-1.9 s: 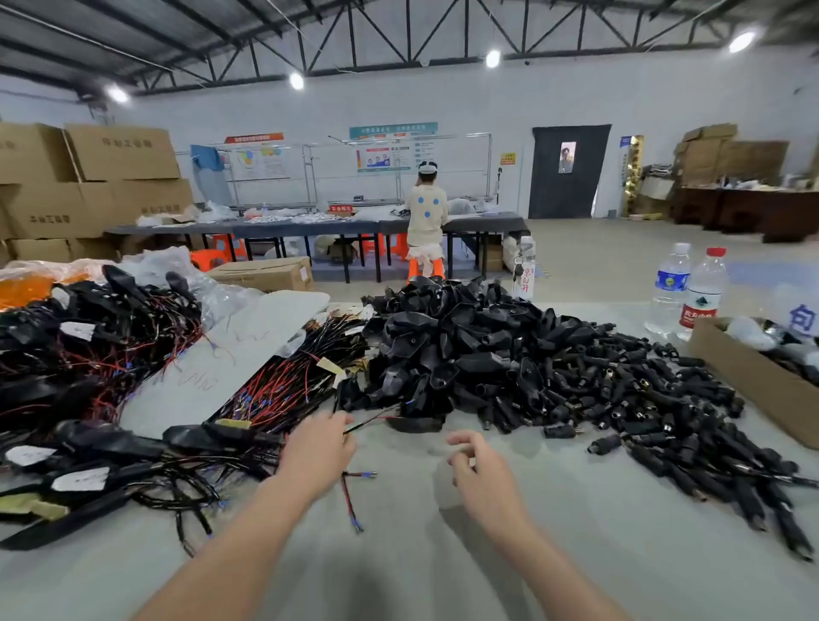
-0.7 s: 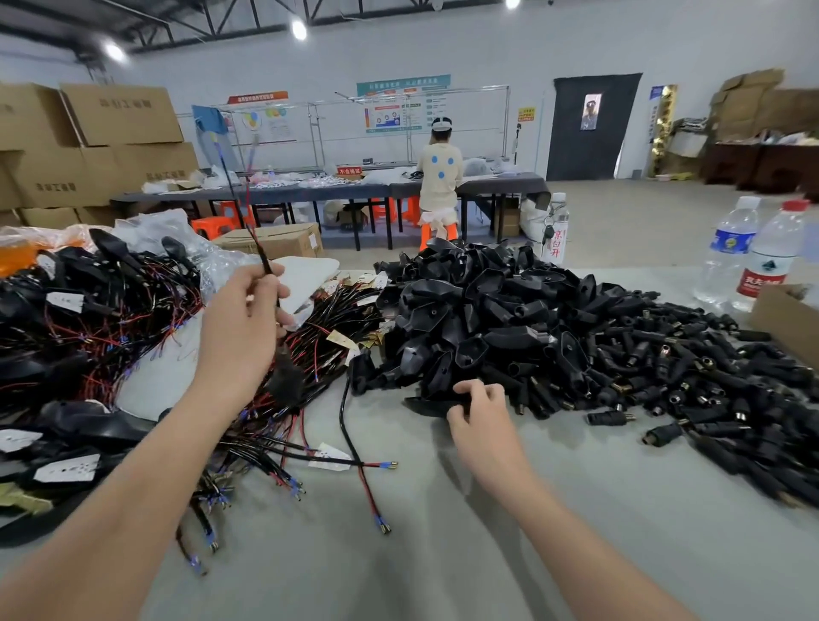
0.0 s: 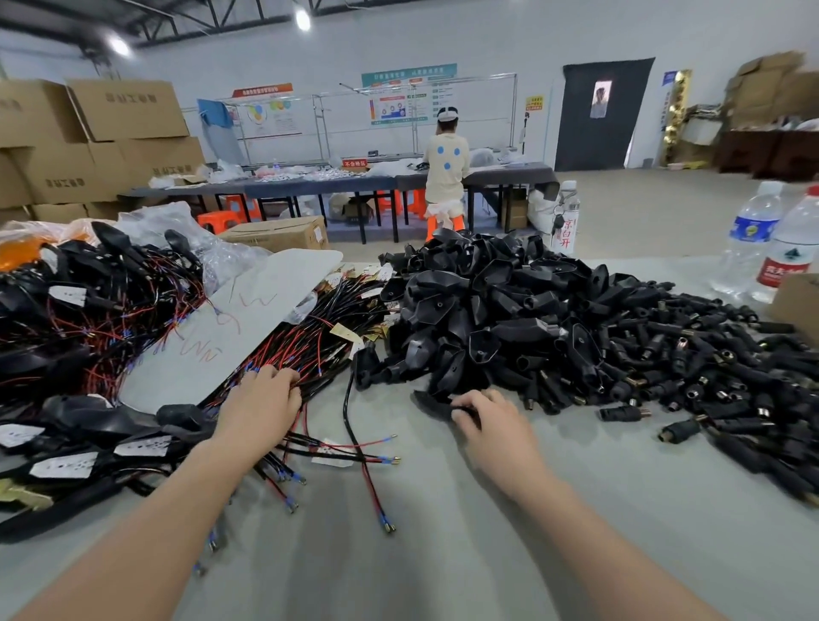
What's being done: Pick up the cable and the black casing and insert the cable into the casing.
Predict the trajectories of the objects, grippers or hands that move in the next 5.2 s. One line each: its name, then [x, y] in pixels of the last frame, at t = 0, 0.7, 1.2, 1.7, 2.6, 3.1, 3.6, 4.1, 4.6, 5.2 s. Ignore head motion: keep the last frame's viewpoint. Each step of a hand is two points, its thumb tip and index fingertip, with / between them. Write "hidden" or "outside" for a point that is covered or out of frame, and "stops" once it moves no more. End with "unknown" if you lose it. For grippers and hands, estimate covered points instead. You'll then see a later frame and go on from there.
black plastic casing: hidden [538, 451] [569, 491] [620, 456] [570, 450] [518, 455] [502, 440] [501, 431] [498, 425] [513, 439]
black and red cable with LED board: hidden hidden [486, 416] [552, 426] [474, 387] [468, 394] [481, 413] [482, 410] [502, 400] [501, 397]
left hand: [292, 384]/[293, 374] [304, 272]/[313, 287] [444, 422]/[452, 440] [468, 463]/[474, 481] [507, 440]/[506, 430] [502, 423]/[502, 419] [504, 415]/[499, 408] [508, 423]/[509, 416] [503, 413]/[506, 420] [504, 415]/[514, 440]
right hand: [457, 407]/[452, 404] [535, 402]/[518, 391] [532, 427]/[512, 429] [616, 386]/[601, 381] [566, 412]/[543, 401] [552, 416]/[536, 400] [539, 423]/[525, 401] [540, 420]/[519, 403] [569, 406]/[543, 402] [604, 399]/[587, 392]

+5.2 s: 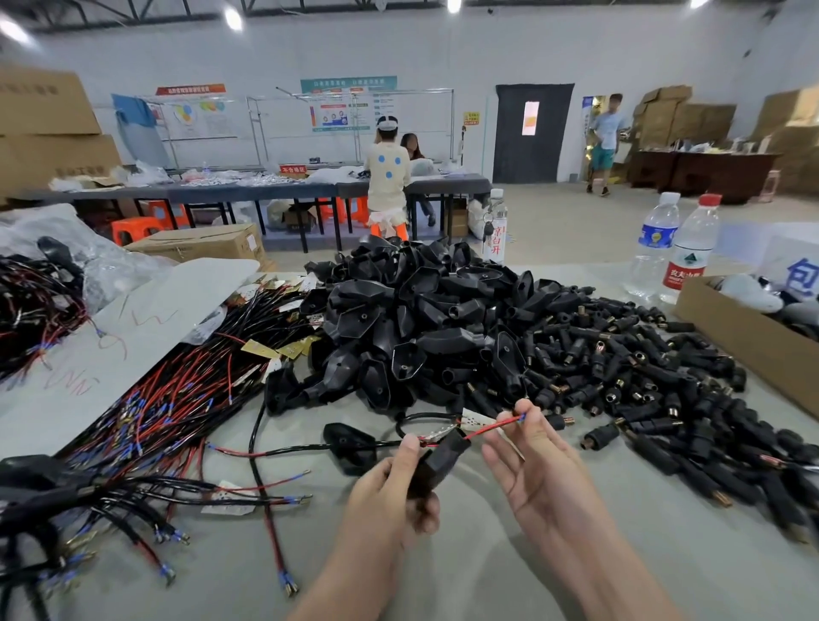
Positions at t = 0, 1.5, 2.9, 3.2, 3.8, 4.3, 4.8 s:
black plastic casing: [433, 464] [394, 459] [425, 476] [434, 473] stops
black and red cable with LED board: [420, 417] [445, 446] [547, 430] [580, 437] [590, 437] [579, 437] [580, 440]
left hand: [420, 438]/[436, 463] [408, 447]/[411, 428] [417, 472]/[417, 455] [416, 470]/[423, 462] [412, 464]/[424, 474] [406, 480]/[422, 463] [437, 496]/[436, 458]
right hand: [524, 412]/[507, 405] [519, 421]/[459, 420] [526, 419]/[513, 417] [471, 454]/[468, 439] [476, 444]/[475, 434] [479, 451]/[477, 441] [483, 451]/[478, 442]

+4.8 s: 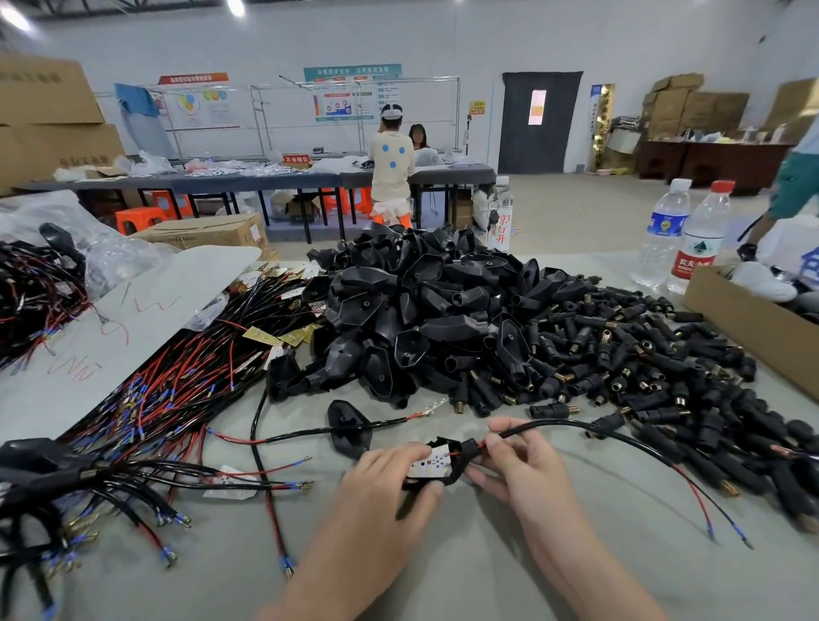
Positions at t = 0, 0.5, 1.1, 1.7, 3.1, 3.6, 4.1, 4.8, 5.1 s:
black plastic casing: [438, 464] [337, 482] [300, 505] [255, 529] [232, 539] stops
black and red cable with LED board: [586, 426] [478, 430] [467, 442] [359, 516] [345, 532] [340, 532] [347, 531] [352, 531] [348, 539]
black stem with brass threaded tip: [552, 411] [552, 411] [552, 411] [552, 411] [530, 421] [497, 435] [477, 441] [476, 450] [474, 460]
left hand: [439, 482]/[438, 443] [342, 508]/[345, 468] [461, 453]/[473, 432] [474, 449]/[485, 440] [450, 453]/[447, 460] [444, 435]/[451, 453] [445, 451]/[452, 445] [495, 488]/[497, 462] [457, 440]/[464, 462]
right hand: [486, 437]/[481, 429] [511, 406]/[480, 416] [532, 408]/[489, 419] [499, 401]/[459, 414] [546, 427]/[522, 409] [515, 441]/[493, 424] [494, 450]/[474, 427] [493, 447]/[488, 424] [496, 445]/[495, 422]

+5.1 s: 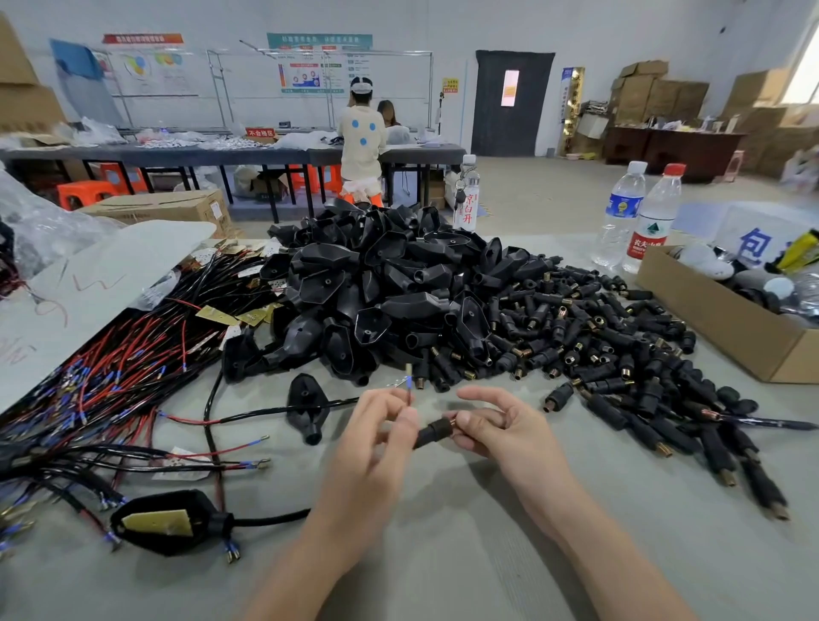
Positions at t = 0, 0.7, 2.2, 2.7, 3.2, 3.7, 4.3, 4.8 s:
black plastic casing: [171, 522] [196, 517] [192, 516] [192, 515] [190, 514] [176, 516] [165, 515] [169, 514]
black and red cable with LED board: [303, 515] [350, 477] [337, 478] [319, 487] [315, 488] [305, 484] [297, 483] [311, 477]
black stem with brass threaded tip: [431, 433] [443, 420] [446, 420] [440, 413] [434, 414] [435, 410] [431, 418] [437, 423]
left hand: [414, 413]/[420, 435] [408, 455]/[384, 491] [412, 428]/[400, 434] [407, 415]/[400, 420] [404, 415]/[404, 427] [401, 416]/[409, 406] [395, 426]/[407, 417] [415, 441]/[432, 421]
right hand: [455, 418]/[454, 396] [467, 410]/[479, 400] [471, 411]/[477, 398] [465, 412]/[471, 400] [461, 411]/[466, 399] [464, 412]/[469, 395] [465, 414]/[466, 389] [472, 408]/[472, 386]

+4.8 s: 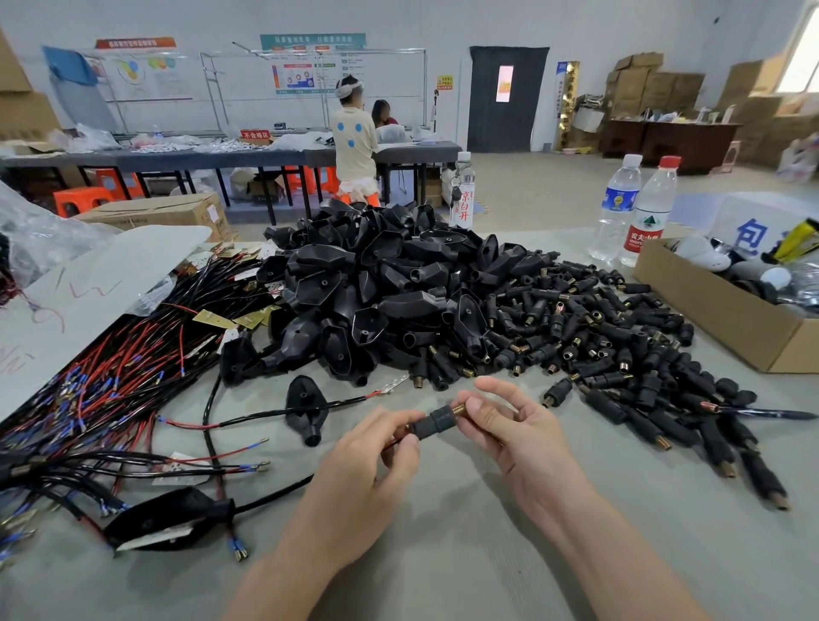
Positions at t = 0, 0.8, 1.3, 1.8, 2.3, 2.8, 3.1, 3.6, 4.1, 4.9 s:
black plastic casing: [169, 519] [195, 504] [224, 485] [226, 483] [227, 483] [226, 486] [226, 487] [232, 488] [231, 490] [224, 490]
black and red cable with LED board: [311, 479] [336, 476] [381, 452] [387, 448] [385, 450] [383, 447] [383, 442] stops
left hand: [414, 440]/[431, 420] [414, 433]/[419, 415] [413, 441]/[414, 432] [413, 434]/[417, 431] [416, 427]/[419, 423] [412, 426]/[413, 425] [405, 418]/[403, 429] [411, 419]/[412, 410] [411, 421]/[412, 418] [406, 419]/[406, 422]
right hand: [470, 406]/[470, 384] [459, 397]/[436, 397] [470, 389]/[443, 386] [464, 391]/[443, 388] [467, 392]/[443, 391] [467, 400]/[442, 397] [459, 402]/[434, 396] [449, 405]/[423, 400] [459, 397]/[437, 389] [456, 399]/[435, 388]

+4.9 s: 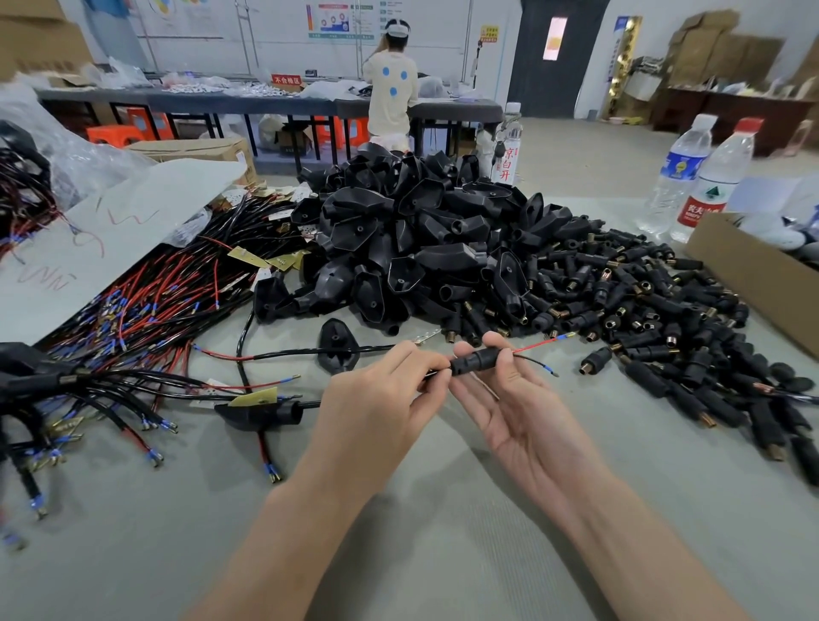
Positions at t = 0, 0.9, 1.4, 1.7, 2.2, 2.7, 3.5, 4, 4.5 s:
black plastic casing: [258, 412] [283, 410] [286, 409] [287, 405] [295, 406] [304, 403] [299, 401] [286, 413] [293, 400]
black and red cable with LED board: [420, 380] [424, 374] [419, 373] [423, 378] [430, 374] [437, 378] [433, 373] [471, 367] [477, 368]
black stem with brass threaded tip: [475, 361] [471, 360] [472, 359] [473, 362] [468, 366] [465, 370] [473, 365] [441, 379] [425, 381]
left hand: [442, 364]/[441, 368] [435, 373]/[431, 374] [439, 373]/[440, 366] [435, 373]/[435, 378] [433, 376]/[434, 381] [435, 377]/[431, 384] [424, 376]/[422, 375] [443, 388]/[429, 389] [427, 397]/[412, 397]
right hand: [496, 349]/[473, 336] [494, 346]/[469, 330] [496, 349]/[475, 330] [495, 346]/[470, 343] [486, 344]/[461, 352] [484, 343]/[464, 354] [507, 339]/[472, 338] [489, 347]/[466, 356] [578, 322]/[555, 327]

